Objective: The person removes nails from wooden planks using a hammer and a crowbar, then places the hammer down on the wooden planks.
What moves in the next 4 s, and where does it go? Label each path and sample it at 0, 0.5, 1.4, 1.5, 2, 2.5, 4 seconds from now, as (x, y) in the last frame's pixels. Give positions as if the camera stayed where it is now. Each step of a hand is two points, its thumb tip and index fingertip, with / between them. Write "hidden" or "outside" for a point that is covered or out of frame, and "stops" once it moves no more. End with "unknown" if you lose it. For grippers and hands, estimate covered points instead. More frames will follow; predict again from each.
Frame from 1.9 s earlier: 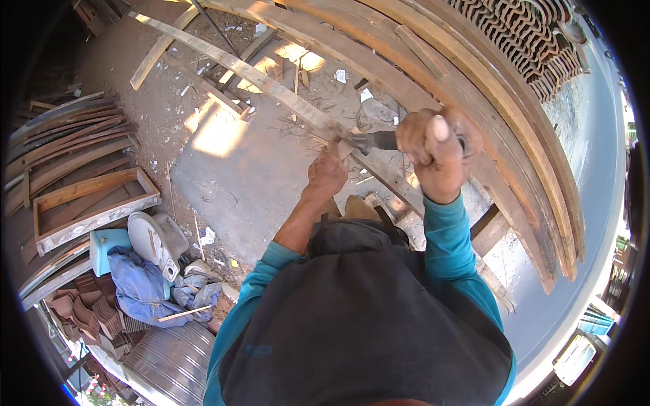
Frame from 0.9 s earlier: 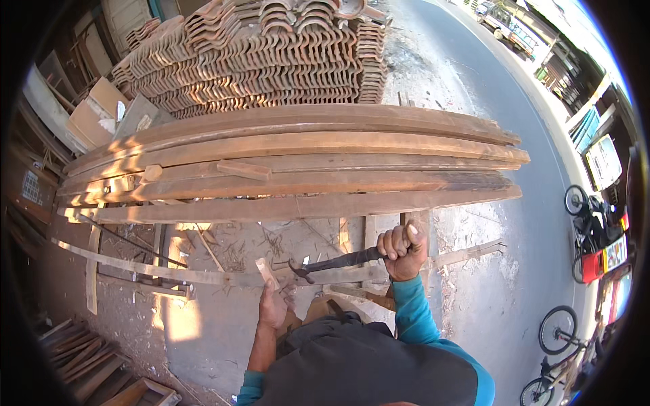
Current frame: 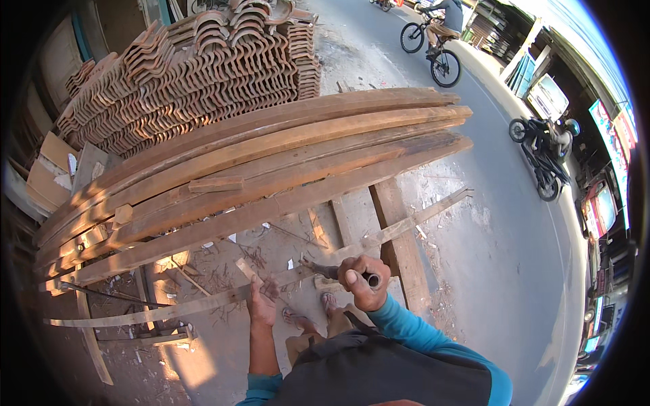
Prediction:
claw hammer with black handle: (335, 272) (423, 290) (463, 268) (463, 267) (491, 254) (549, 233) (515, 176)
small wooden block: (249, 272) (281, 300) (360, 282) (363, 284) (379, 272) (433, 244) (430, 219)
left hand: (252, 280)/(257, 273) (290, 306)/(291, 305) (367, 287)/(364, 288) (370, 290)/(368, 291) (386, 276)/(381, 280) (439, 248)/(431, 252) (438, 221)/(425, 222)
right hand: (349, 272)/(357, 281) (468, 267)/(461, 281) (472, 257)/(466, 267) (472, 258)/(466, 267) (495, 244)/(490, 251) (548, 228)/(547, 227) (511, 172)/(510, 177)

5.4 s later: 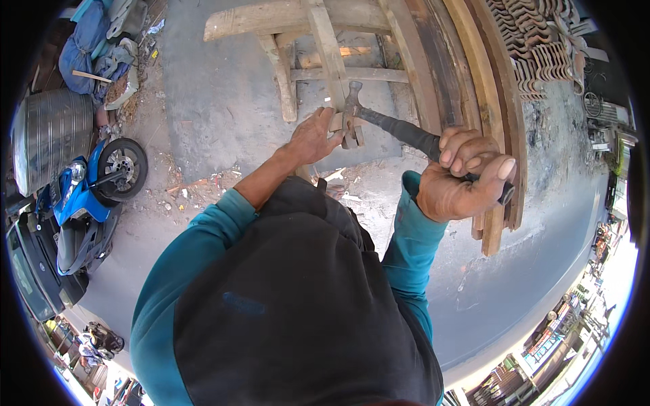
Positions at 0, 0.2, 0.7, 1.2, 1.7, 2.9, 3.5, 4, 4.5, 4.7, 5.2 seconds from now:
claw hammer with black handle: (411, 135) (398, 119) (376, 118) (376, 116) (366, 115) (343, 35) outside (404, 23) (440, 132) (430, 151) (399, 125)
small wooden block: (336, 122) (343, 120) (337, 121) (343, 123) (347, 127) (354, 128) (328, 93) (331, 75) (315, 74) (309, 74) (296, 75)
left hand: (341, 135)/(331, 115) (344, 134)/(335, 113) (341, 135)/(331, 116) (347, 134)/(337, 117) (349, 139)/(340, 121) (351, 140)/(345, 122) (320, 99)/(324, 112) (330, 88)/(349, 102) outside/(347, 4) outside (289, 83)/(295, 76)
right hand: (512, 168)/(471, 170) (495, 164)/(458, 165) (457, 134)/(430, 152) (473, 137)/(435, 155) (465, 148)/(420, 174) outside unknown

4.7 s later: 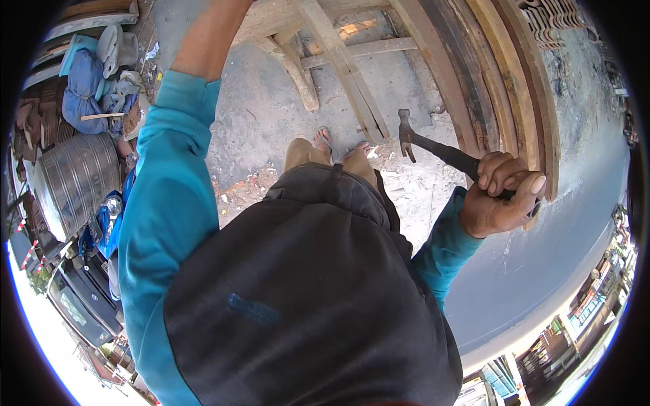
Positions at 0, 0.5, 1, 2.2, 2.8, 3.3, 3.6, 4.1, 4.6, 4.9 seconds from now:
claw hammer with black handle: (455, 158) (418, 142) (451, 154) (415, 124) (407, 125) (372, 78) (363, 77) (326, 86) (316, 70) (345, 68)
small wooden block: (318, 77) (304, 79) (316, 114) (342, 109) (346, 110) (346, 110) (346, 111) (329, 69) stops
long narrow pale wooden plank: (327, 36) (327, 36) (327, 36) (325, 18) stops
left hand: outside (300, 90)/(304, 79) (321, 69)/(326, 86) (368, 65)/(352, 78) (375, 66)/(361, 77) (369, 67)/(363, 78) (374, 72)/(370, 80) (358, 29)/(349, 36) (356, 31)/(348, 43) (356, 29)/(350, 42)
right hand: (542, 179)/(508, 190) (501, 159)/(476, 165) (446, 130)/(441, 146) (483, 154)/(464, 160) (492, 151)/(467, 157) (416, 8)/(416, 56) (416, 16)/(414, 65) (342, 43)/(359, 87) (341, 19)/(362, 63) (413, 6)/(400, 57)

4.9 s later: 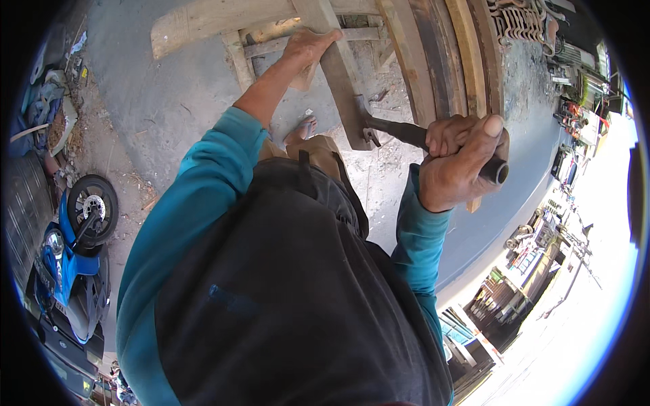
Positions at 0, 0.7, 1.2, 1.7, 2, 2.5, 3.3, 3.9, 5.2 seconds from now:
claw hammer with black handle: (412, 135) (394, 134) (405, 117) (378, 110) (413, 131) (450, 139) (434, 125) (425, 124) (412, 167)
small wooden block: (304, 76) (303, 81) (302, 72) (269, 97) (267, 96) (275, 160) (286, 136) (269, 102) hidden
long narrow pale wooden plank: (321, 20) (317, 22) (313, 12) outside (293, 38) (293, 38) (293, 38) outside outside
left hand: (343, 36)/(326, 45) (341, 40)/(321, 50) (342, 35)/(323, 40) (305, 46)/(275, 60) (300, 43)/(277, 51) (262, 115)/(275, 137) (293, 103)/(277, 107) (295, 66)/(280, 65) (281, 65)/(265, 69)
right hand: (498, 120)/(464, 143) (481, 143)/(458, 160) (473, 83)/(455, 109) (438, 104)/(426, 130) (504, 143)/(473, 153) (525, 147)/(498, 150) (494, 121)/(477, 128) (477, 112)/(461, 119) (407, 166)/(400, 168)

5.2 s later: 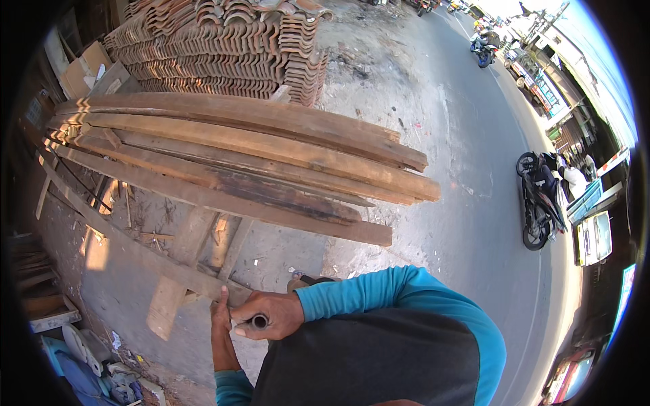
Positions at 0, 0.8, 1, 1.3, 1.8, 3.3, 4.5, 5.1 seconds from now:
claw hammer with black handle: (254, 323) (291, 272) (289, 275) (304, 274) (316, 290) (310, 301) (303, 342) (306, 297)
small wooden block: hidden (248, 322) (244, 313) (255, 306) (261, 304) (236, 311) (239, 312) (268, 307)
long narrow pale wooden plank: (142, 254) (188, 283) (188, 283) (188, 283) (188, 283) (188, 283) (205, 291) (214, 306)
left hand: (224, 289)/(227, 293) (259, 325)/(249, 321) (257, 315)/(244, 310) (267, 304)/(253, 295) (275, 305)/(259, 295) (230, 305)/(225, 307) (248, 282)/(242, 287) (271, 295)/(256, 294)
right hand: (237, 333)/(251, 328) (319, 223)/(320, 241) (322, 221)/(324, 237) (350, 224)/(348, 241) (374, 268)/(369, 276) (356, 285)/(353, 284) (300, 351)/(313, 338) (351, 266)/(352, 267)

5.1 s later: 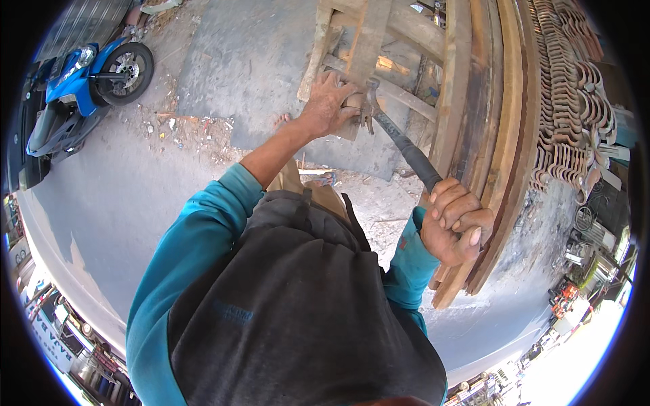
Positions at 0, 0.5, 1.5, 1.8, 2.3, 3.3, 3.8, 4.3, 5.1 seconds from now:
claw hammer with black handle: (416, 160) (440, 149) (440, 118) (431, 115) (447, 87) (453, 106) (442, 73) (446, 70) (446, 67)
small wooden block: (352, 103) (364, 105) (363, 98) (363, 98) (363, 98) (366, 94) (367, 87) (366, 86) (365, 77)
long narrow pale wooden plank: (371, 28) (380, 41) (380, 44) (377, 38) (381, 36) (378, 4) stops
left hand: (353, 109)/(355, 90) (354, 114)/(356, 90) (395, 49)/(362, 47) (384, 44)/(357, 48) (384, 44)/(363, 50) (360, 116)/(366, 95) (363, 110)/(363, 87) (362, 109)/(362, 83) (367, 97)/(359, 76)
right hand: (481, 231)/(461, 228) (511, 191)/(490, 201) (521, 145)/(499, 170) (523, 130)/(504, 157) (523, 73)/(511, 97) (533, 123)/(515, 145) (520, 61)/(509, 88) (519, 51)/(511, 75) (530, 73)/(513, 85)

